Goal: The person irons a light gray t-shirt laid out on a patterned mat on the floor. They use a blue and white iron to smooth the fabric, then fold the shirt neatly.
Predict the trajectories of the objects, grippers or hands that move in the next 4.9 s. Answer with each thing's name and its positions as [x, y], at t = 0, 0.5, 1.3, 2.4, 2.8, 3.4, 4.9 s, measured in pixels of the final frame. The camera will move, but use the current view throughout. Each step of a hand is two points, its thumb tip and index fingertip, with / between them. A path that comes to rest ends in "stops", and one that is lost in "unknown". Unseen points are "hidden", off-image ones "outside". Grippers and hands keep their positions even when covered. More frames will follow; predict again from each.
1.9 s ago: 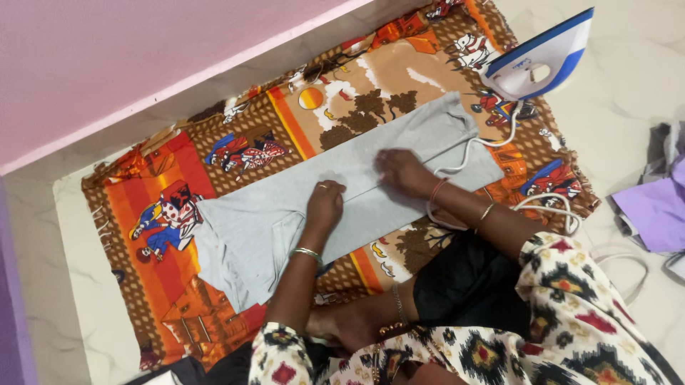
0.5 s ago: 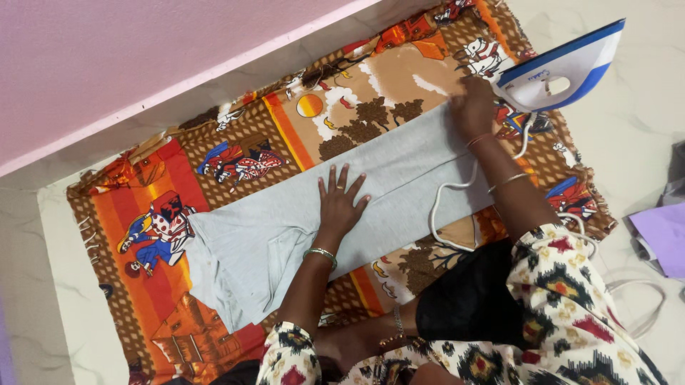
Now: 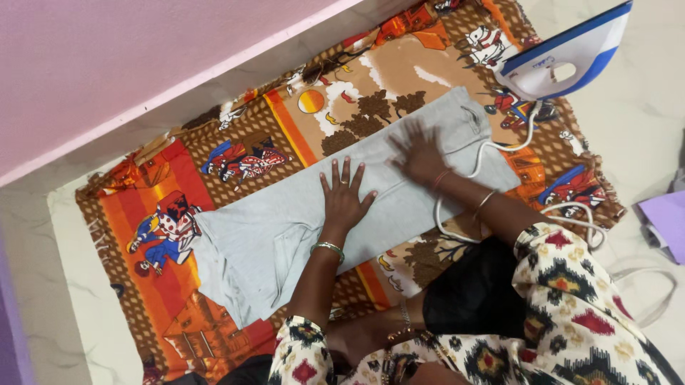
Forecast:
light gray t-shirt: [351, 201] [352, 202] [344, 202] [353, 226] [338, 226] [345, 223] [341, 220]
left hand: [376, 193]/[362, 164] [377, 198]/[363, 166] [381, 181]/[366, 153] [214, 318]/[215, 304] [234, 304]/[233, 285] [228, 252]/[218, 247] [226, 257]/[224, 257]
right hand: [390, 163]/[391, 136] [441, 160]/[435, 157] [414, 134]/[430, 105] [324, 277]/[303, 262] [290, 260]/[288, 255] [283, 287]/[274, 283] [287, 209]/[283, 186]

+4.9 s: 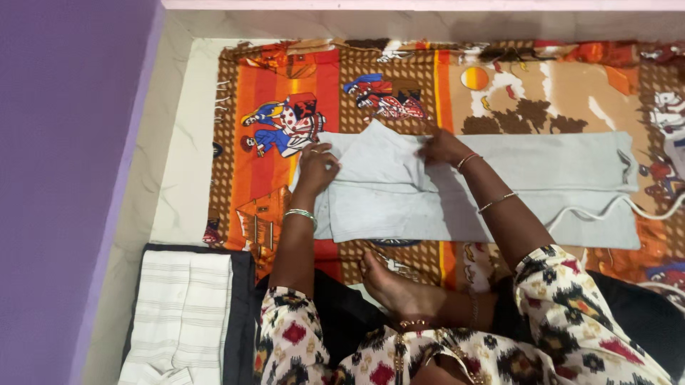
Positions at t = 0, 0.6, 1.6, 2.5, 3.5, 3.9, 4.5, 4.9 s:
left hand: [340, 165]/[338, 164] [337, 172]/[335, 168] [346, 176]/[340, 162] [342, 161]/[343, 146] [351, 161]/[350, 152] [350, 159]/[347, 147] [360, 151]/[356, 135] [341, 151]/[332, 137]
right hand: [415, 152]/[416, 132] [408, 146]/[411, 133] [351, 141]/[362, 139] [366, 129]/[374, 125] [402, 136]/[402, 148] [405, 142]/[409, 131] [396, 144]/[400, 136] [411, 164]/[419, 147]

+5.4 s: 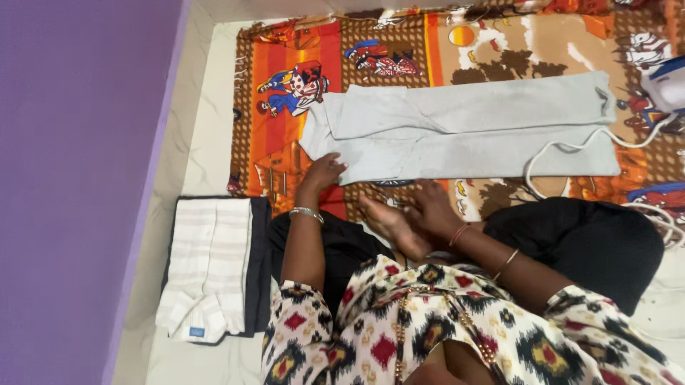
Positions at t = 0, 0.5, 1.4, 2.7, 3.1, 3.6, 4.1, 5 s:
light gray t-shirt: [458, 130] [465, 138] [466, 138] [455, 121] [453, 112] [445, 112] [444, 110] [450, 116]
left hand: [346, 166]/[339, 157] [327, 161]/[320, 155] [275, 148]/[269, 147] [329, 132]/[320, 119] [323, 135]/[323, 124] [314, 146]/[314, 130] [316, 154]/[315, 140] [324, 150]/[325, 136]
right hand: [409, 210]/[409, 192] [393, 251]/[390, 226] [398, 256]/[397, 231] [396, 244]/[394, 225] [349, 113]/[329, 108] [333, 102]/[332, 97] [334, 110]/[329, 104] [334, 125]/[330, 128]

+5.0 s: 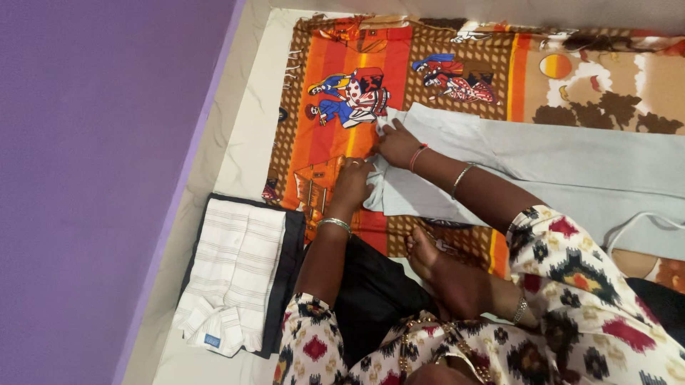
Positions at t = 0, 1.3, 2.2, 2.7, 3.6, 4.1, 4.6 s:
left hand: [368, 184]/[371, 169] [367, 176]/[361, 169] [367, 165]/[365, 162] [370, 166]/[369, 159] [371, 176]/[380, 170] [372, 178]/[377, 172] [372, 153]/[368, 162]
right hand: [381, 152]/[376, 153] [387, 163]/[387, 162] [393, 171]/[394, 164] [388, 179]/[390, 169] [389, 183]/[391, 175] [391, 183]/[392, 176] [384, 152]/[377, 139]

